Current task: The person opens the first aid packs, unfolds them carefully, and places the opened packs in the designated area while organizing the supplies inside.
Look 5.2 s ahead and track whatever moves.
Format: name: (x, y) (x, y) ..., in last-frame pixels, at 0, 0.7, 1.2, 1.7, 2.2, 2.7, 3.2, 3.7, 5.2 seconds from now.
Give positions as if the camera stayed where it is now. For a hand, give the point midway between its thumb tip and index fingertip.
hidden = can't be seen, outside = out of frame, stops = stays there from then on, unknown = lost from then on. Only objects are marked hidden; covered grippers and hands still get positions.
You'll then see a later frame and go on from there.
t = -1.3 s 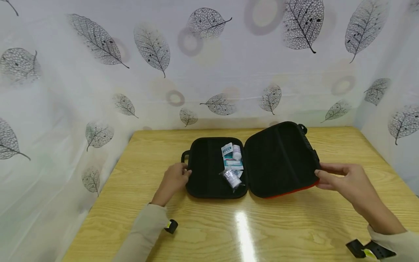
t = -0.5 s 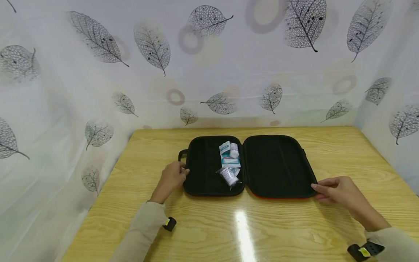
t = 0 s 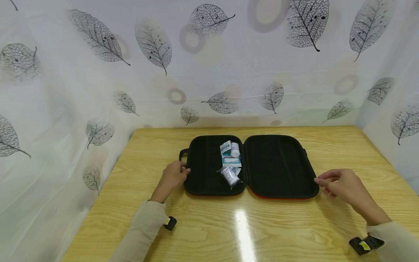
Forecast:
wrapped white bandage roll: (230, 176) (230, 176) (230, 176) (230, 176) (230, 176) (229, 175) (233, 164) (248, 154) (292, 149)
right hand: (316, 180) (271, 160) (240, 160) (230, 161) (228, 164) (230, 164) (236, 154) (254, 145) (298, 142)

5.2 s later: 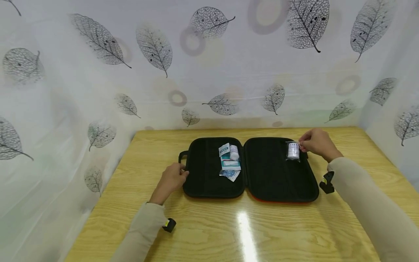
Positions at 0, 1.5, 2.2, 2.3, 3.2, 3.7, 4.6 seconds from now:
wrapped white bandage roll: (293, 151) (277, 157) stops
right hand: (299, 143) (284, 151) (282, 150) (283, 148) (248, 155) (239, 157) (235, 161)

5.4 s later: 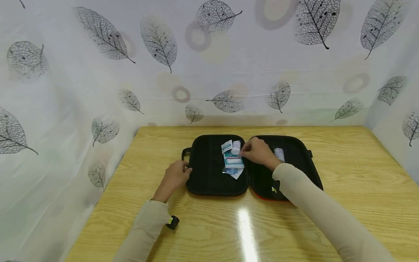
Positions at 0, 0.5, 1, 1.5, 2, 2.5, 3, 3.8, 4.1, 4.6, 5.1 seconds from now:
wrapped white bandage roll: (236, 148) (250, 142) (278, 138) (296, 146) (296, 153) (295, 153) (290, 153) (282, 155) stops
right hand: (240, 154) (256, 148) (282, 145) (301, 153) (303, 161) (300, 163) (296, 162) (292, 165) (294, 165) (294, 164) (288, 157)

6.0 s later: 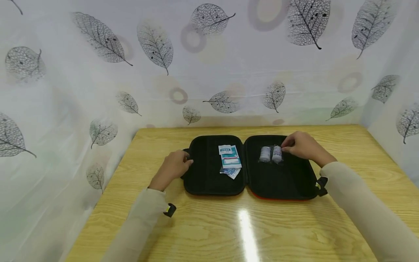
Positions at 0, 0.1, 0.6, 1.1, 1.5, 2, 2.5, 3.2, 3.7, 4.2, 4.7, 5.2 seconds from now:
small white and blue wipe packet: (225, 149) (225, 149) (225, 149) (225, 149) (225, 149) (225, 149) (225, 149) (222, 153) (222, 155) (223, 151) (233, 139) (263, 140)
left hand: (191, 159) (195, 156) (200, 152) (189, 155) (188, 159) stops
right hand: (282, 150) (285, 149) (280, 148) (260, 144) (246, 144) (233, 143) (228, 144) (225, 150) (225, 152) (228, 147) (239, 135) (269, 136)

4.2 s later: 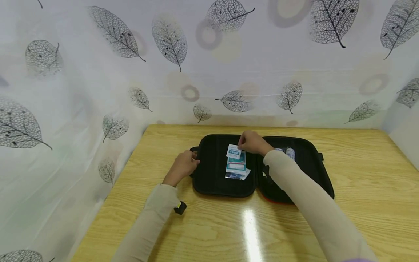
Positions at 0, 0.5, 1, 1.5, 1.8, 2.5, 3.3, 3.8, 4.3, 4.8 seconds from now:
small white and blue wipe packet: (234, 151) (245, 139) (277, 141) (304, 153) (311, 160) (313, 170) (297, 177) (293, 179) stops
right hand: (239, 147) (252, 135) (284, 138) (311, 151) (319, 158) (321, 169) (307, 177) (305, 178) (306, 178) (322, 170)

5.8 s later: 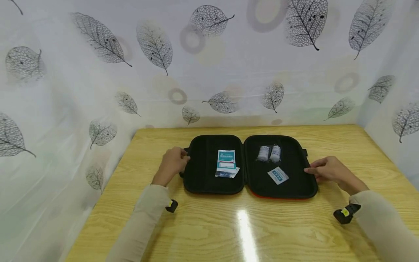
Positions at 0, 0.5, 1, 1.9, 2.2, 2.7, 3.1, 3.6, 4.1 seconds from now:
teal and white flat packet: (226, 161) (226, 161) (226, 161) (228, 161) (228, 161) (228, 160) (224, 160) (214, 152) (200, 149)
left hand: (189, 156) (208, 164) (216, 171) (221, 170) (222, 170) (223, 173) (218, 169) (207, 161) (188, 150)

